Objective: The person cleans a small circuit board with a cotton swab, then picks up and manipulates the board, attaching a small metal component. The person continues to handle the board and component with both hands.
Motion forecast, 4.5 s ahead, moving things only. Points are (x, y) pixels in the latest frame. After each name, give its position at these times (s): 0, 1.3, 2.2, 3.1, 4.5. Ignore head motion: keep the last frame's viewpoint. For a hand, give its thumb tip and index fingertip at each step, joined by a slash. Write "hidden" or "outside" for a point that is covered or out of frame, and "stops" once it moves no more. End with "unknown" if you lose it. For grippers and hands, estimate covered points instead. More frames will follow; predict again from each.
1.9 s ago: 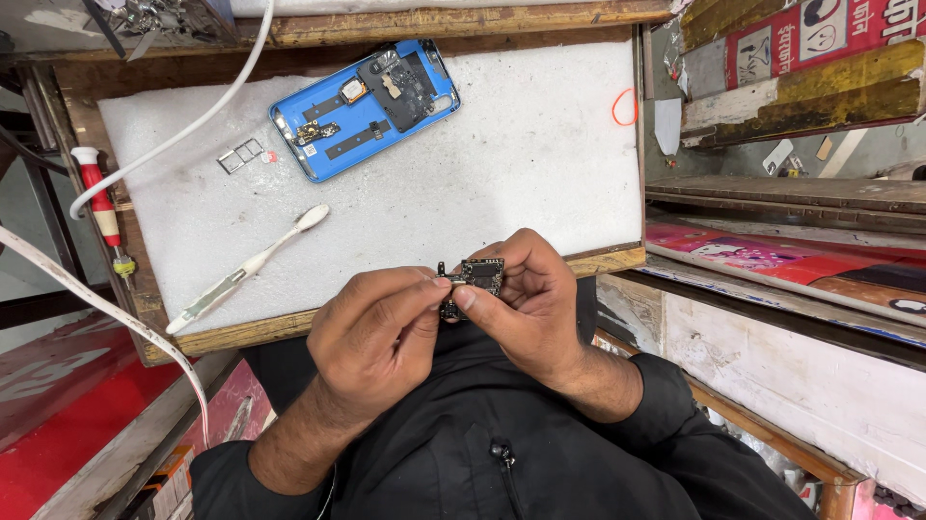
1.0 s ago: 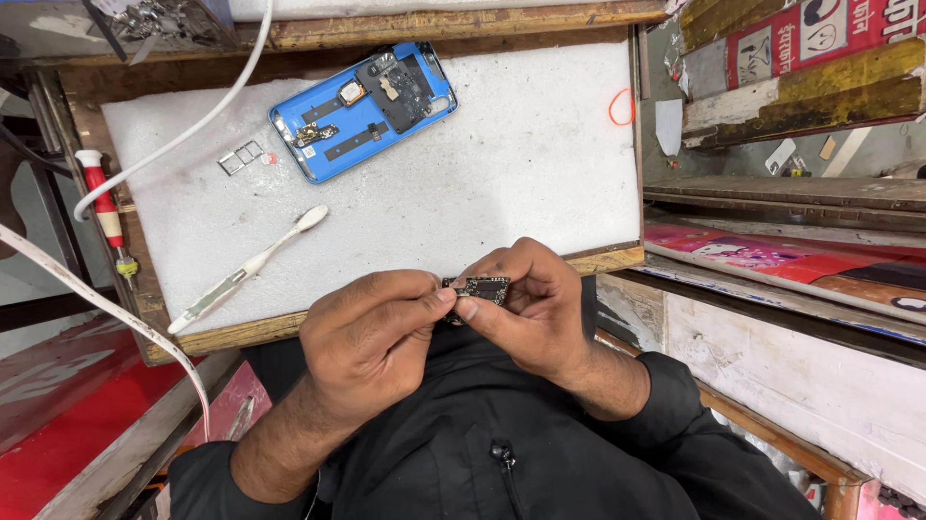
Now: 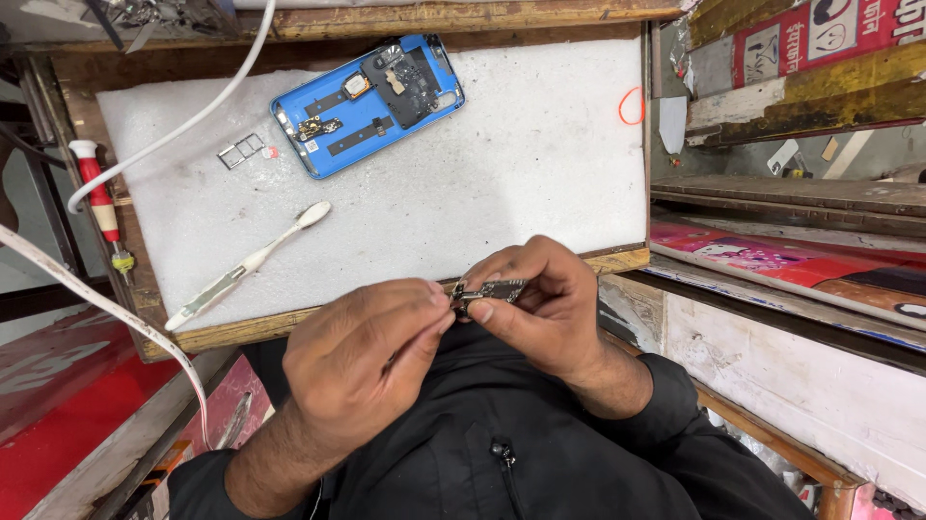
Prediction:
small black circuit board: (485, 293) (497, 302) (487, 312) (476, 247) (460, 209)
thin metal pick blade: (462, 296) (448, 305) hidden hidden (435, 208)
left hand: (449, 313)/(436, 296) (467, 307)/(460, 310) (454, 332)/(459, 300) (419, 290)/(415, 272) (429, 215)/(423, 207)
right hand: (481, 306)/(501, 288) (485, 313)/(518, 303) (482, 329)/(506, 314) (475, 254)/(481, 234) (455, 216)/(462, 216)

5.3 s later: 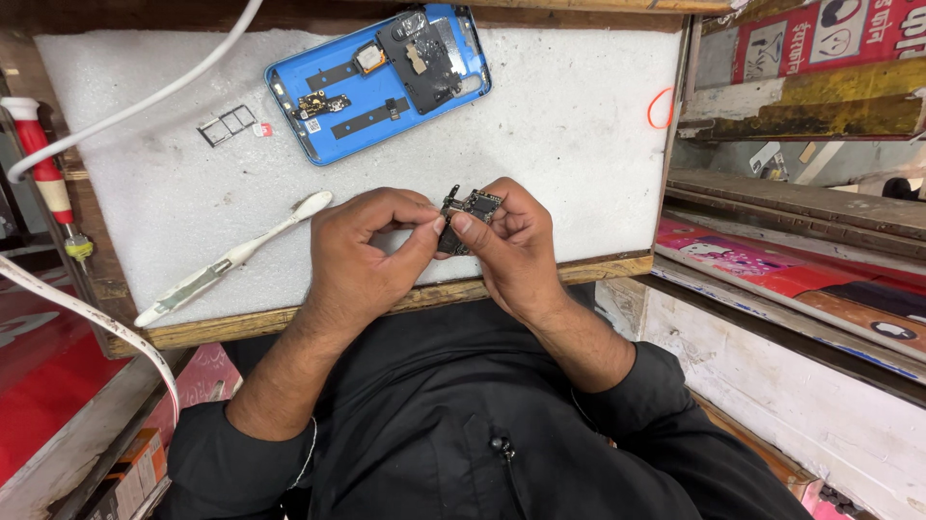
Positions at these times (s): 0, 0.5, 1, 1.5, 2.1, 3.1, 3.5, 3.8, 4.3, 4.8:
right hand: (464, 220)/(468, 218) (461, 220)/(463, 218) (458, 222)/(463, 221) (462, 223)/(467, 218) (465, 221)/(462, 200) (459, 218)/(462, 211) (457, 220)/(456, 211) (459, 221)/(456, 210) (457, 221)/(451, 211) (455, 222)/(449, 213)

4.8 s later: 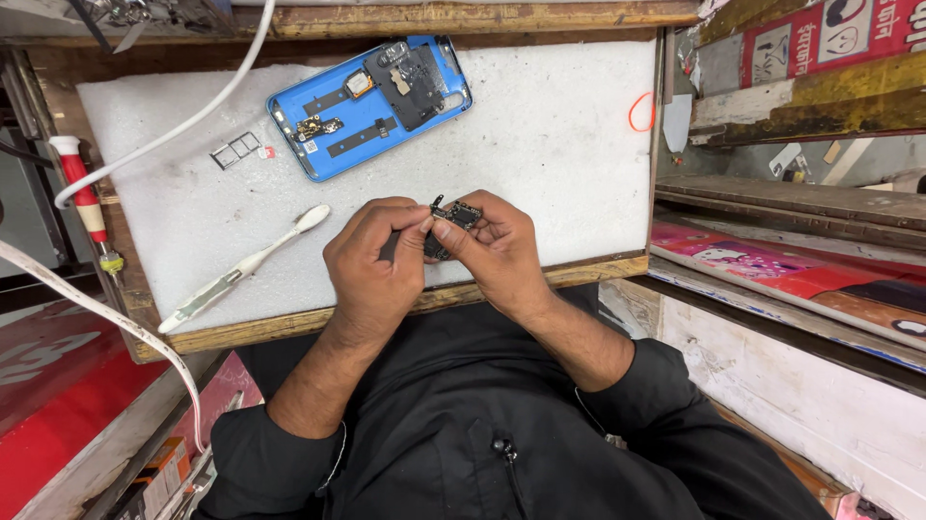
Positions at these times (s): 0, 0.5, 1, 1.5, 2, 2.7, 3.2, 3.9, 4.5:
small black circuit board: (453, 220) (451, 227) (450, 226) (450, 229) (441, 220) (436, 223) (434, 231) stops
thin metal pick blade: hidden hidden hidden (390, 226) (419, 219) (423, 217) (416, 226) (418, 229) (413, 236)
left hand: (426, 216)/(422, 212) (424, 228)/(419, 213) (412, 225)/(410, 216) (411, 230)/(399, 208) (414, 224)/(408, 215) (413, 222)/(411, 216) (407, 228)/(403, 220) (403, 236)/(404, 233) (408, 240)/(400, 235)
right hand: (444, 230)/(439, 222) (445, 233)/(439, 227) (450, 223)/(445, 218) (463, 215)/(451, 216) (440, 229)/(433, 218) (440, 230)/(430, 222) (434, 239)/(424, 231) stops

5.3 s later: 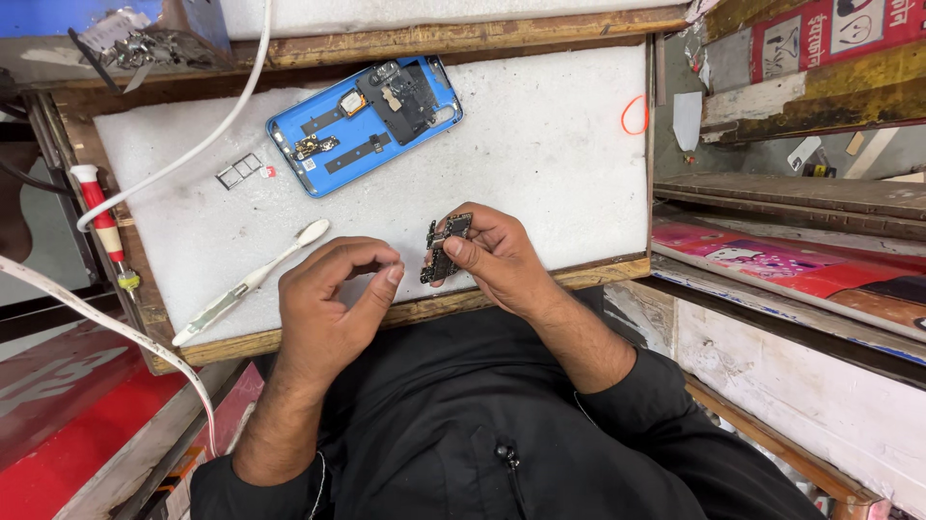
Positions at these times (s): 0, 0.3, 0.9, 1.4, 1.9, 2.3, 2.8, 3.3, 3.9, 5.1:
small black circuit board: (443, 246) (439, 241) (441, 238) (436, 237) (433, 232) (433, 231) (429, 233) (428, 232) (429, 223) (430, 213)
flat silver scalpel blade: (137, 78) (137, 78) (147, 69) (262, 146) (350, 205) (407, 244) (406, 241) (404, 240) hidden hidden
left hand: (397, 267)/(392, 255) (395, 263)/(384, 247) (137, 100)/(121, 105) (148, 104)/(121, 101) (289, 243)/(285, 231) (404, 255)/(403, 236) (404, 252)/(403, 235) (400, 254)/(397, 238) (403, 251)/(403, 230) (411, 253)/(404, 243)
right hand: (453, 242)/(441, 245) (450, 238)/(437, 238) (449, 237)/(436, 232) (443, 236)/(429, 229) (445, 234)/(426, 220) (442, 234)/(422, 212) (436, 241)/(420, 215) (435, 243)/(419, 215) (430, 239)/(417, 208) (434, 233)/(418, 205)

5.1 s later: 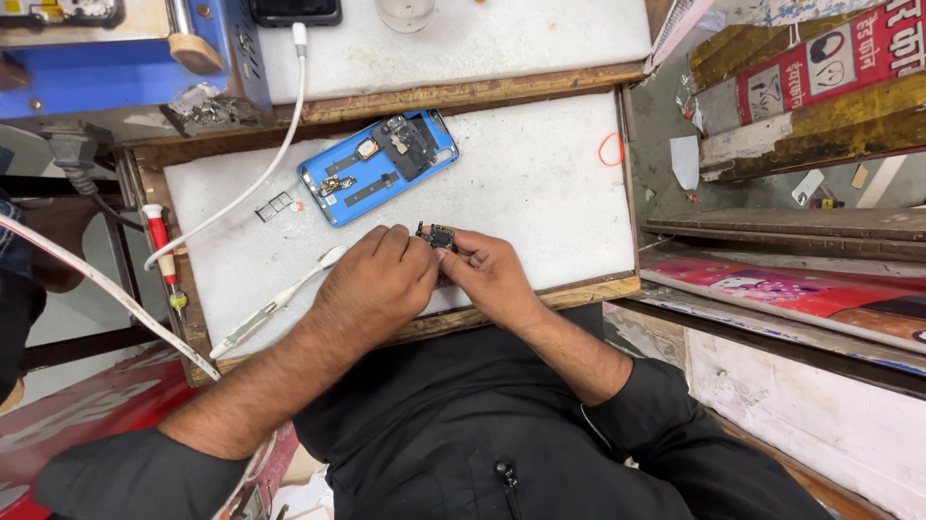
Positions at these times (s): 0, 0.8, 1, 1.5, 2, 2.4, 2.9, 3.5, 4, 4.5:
small black circuit board: (438, 238) (441, 256) (442, 256) (442, 258) (450, 261) (449, 261) (439, 262) stops
flat silver scalpel blade: hidden (419, 255) (421, 255) (422, 256) (414, 264) (398, 276) (412, 265) (421, 262) (421, 260) (418, 268)
left hand: (420, 269)/(414, 260) (413, 269)/(412, 261) (416, 268)/(413, 258) (417, 269)/(415, 263) (409, 274)/(409, 264) (397, 286)/(395, 270) (411, 274)/(408, 254) (417, 270)/(413, 254) stops

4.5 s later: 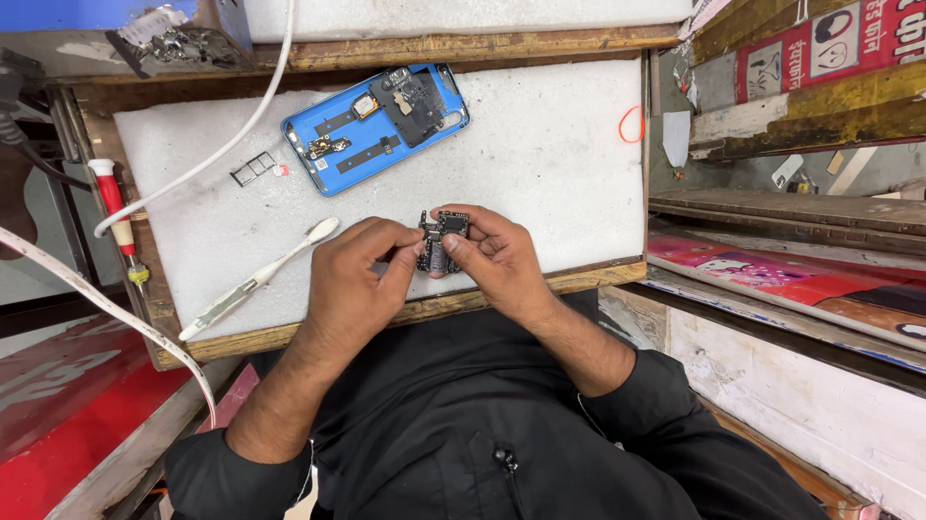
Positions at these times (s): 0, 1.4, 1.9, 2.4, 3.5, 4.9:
flat silver scalpel blade: (420, 246) (423, 243) hidden hidden (407, 233) (267, 181)
left hand: (419, 243)/(418, 234) (418, 247)/(417, 231) (420, 242)/(420, 232) (412, 243)/(417, 234) (413, 246)/(417, 224) (273, 203)/(259, 191)
right hand: (449, 241)/(433, 214) (452, 239)/(436, 215) (451, 240)/(435, 218) (448, 243)/(432, 220) (444, 252)/(427, 228) (456, 237)/(457, 223)

